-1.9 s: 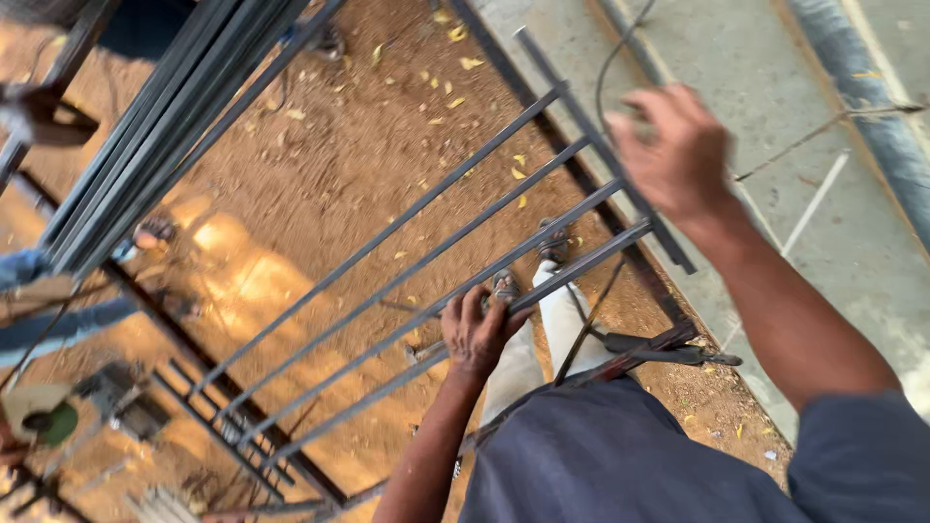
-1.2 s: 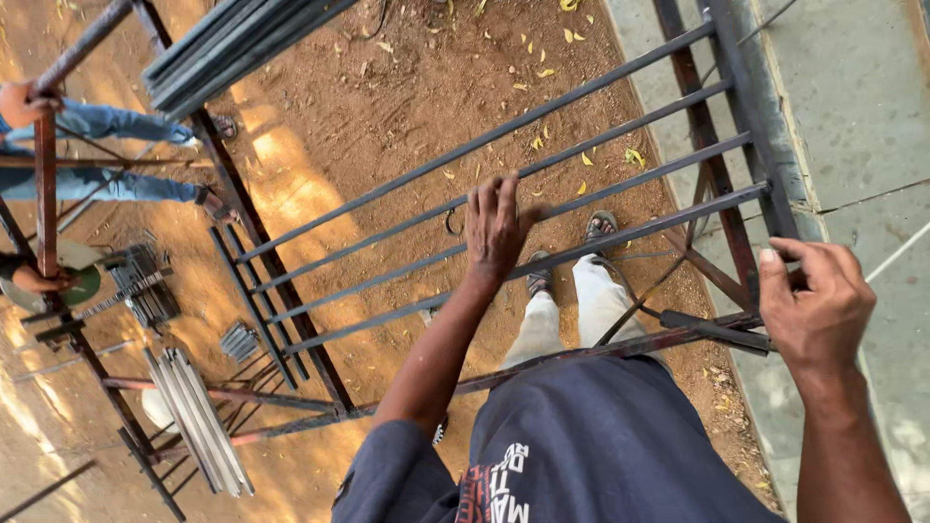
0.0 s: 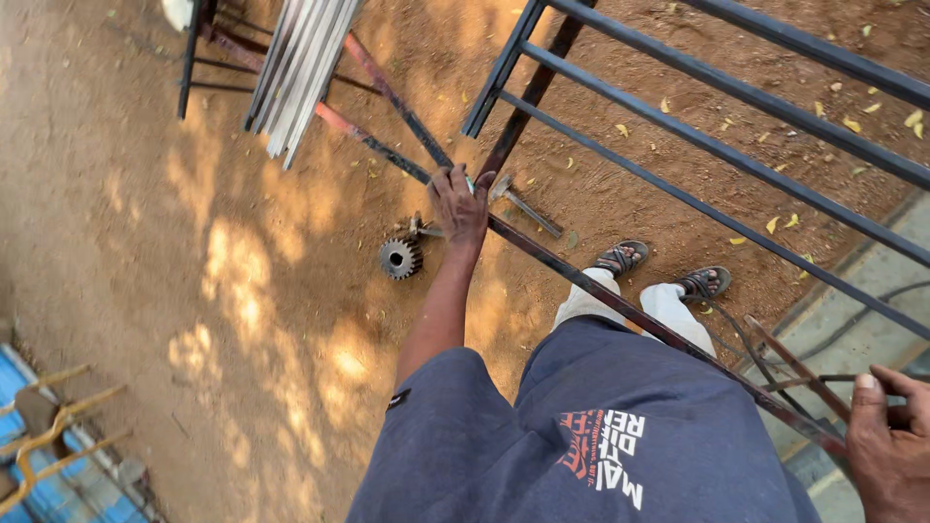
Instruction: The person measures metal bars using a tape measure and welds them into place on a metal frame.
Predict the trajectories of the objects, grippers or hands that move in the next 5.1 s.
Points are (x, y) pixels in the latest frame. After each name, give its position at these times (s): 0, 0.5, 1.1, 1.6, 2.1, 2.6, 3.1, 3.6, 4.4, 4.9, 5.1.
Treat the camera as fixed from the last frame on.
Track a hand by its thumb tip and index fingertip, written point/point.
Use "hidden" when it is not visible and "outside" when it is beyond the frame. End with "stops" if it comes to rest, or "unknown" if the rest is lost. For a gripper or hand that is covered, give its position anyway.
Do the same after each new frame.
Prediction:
grey metal bar grille: (712, 123) (712, 123) outside outside outside outside outside outside outside outside outside
black welding electrode holder with rod: (872, 476) (872, 476) outside outside outside outside outside outside outside outside outside
small tape measure: (466, 185) (581, 229) hidden hidden hidden hidden hidden hidden hidden hidden hidden
left hand: (490, 174)/(457, 166) (767, 112)/(749, 93) outside outside outside outside outside outside outside outside outside
right hand: (866, 383)/(876, 377) outside outside outside outside outside outside outside outside outside outside

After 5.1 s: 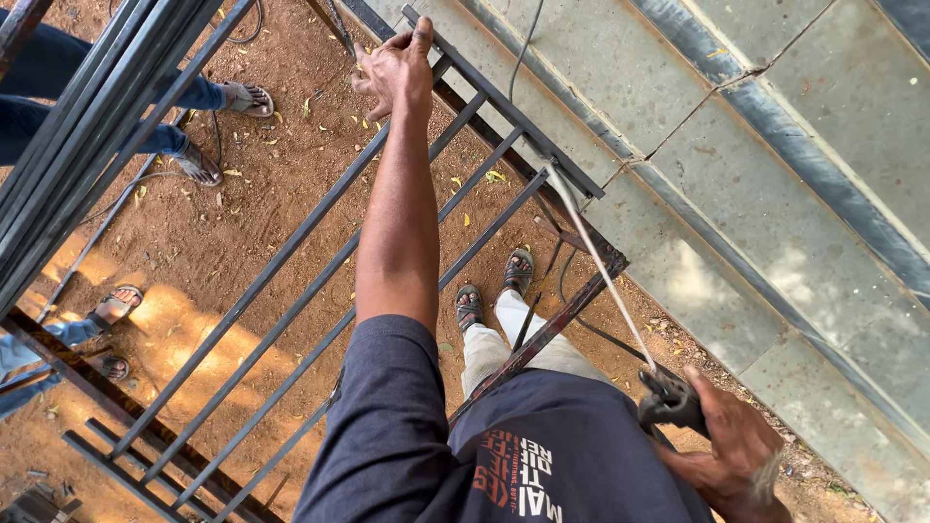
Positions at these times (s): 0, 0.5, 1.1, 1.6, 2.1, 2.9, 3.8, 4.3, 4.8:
grey metal bar grille: (334, 285) (335, 291) (335, 287) (337, 280) (330, 286) (347, 289) (318, 264) stops
black welding electrode holder with rod: (670, 402) (683, 417) (674, 412) (668, 412) (669, 413) (673, 412) (664, 404) stops
left hand: (429, 24)/(413, 40) (442, 29)/(427, 55) (418, 53)/(408, 30) (420, 52)/(424, 35) (423, 58)/(415, 27) (451, 85)/(455, 96) (491, 234)/(484, 229) stops

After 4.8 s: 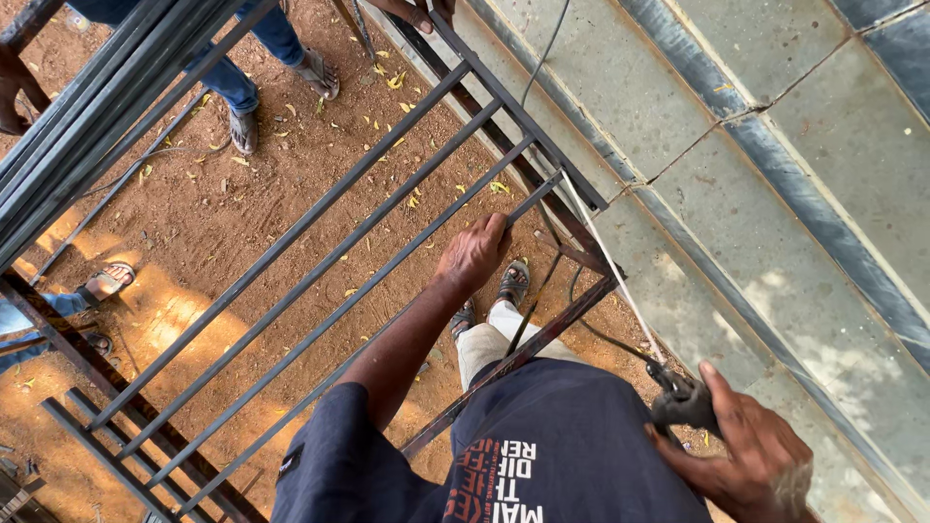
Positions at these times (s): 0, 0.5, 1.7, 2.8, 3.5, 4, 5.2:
black welding electrode holder with rod: (682, 401) (684, 403) (676, 404) (678, 409) (667, 402) (674, 412) (644, 334)
left hand: (509, 231)/(501, 232) (510, 232)/(503, 231) (508, 233)/(500, 235) (482, 257)/(488, 245) (487, 256)/(494, 238) (499, 242)/(493, 238) (494, 237)/(488, 232)
right hand: (656, 430)/(707, 368) (659, 430)/(707, 367) (651, 432)/(699, 364) (646, 430)/(702, 364) (645, 426)/(664, 388) (641, 430)/(690, 374) (618, 328)/(640, 328)

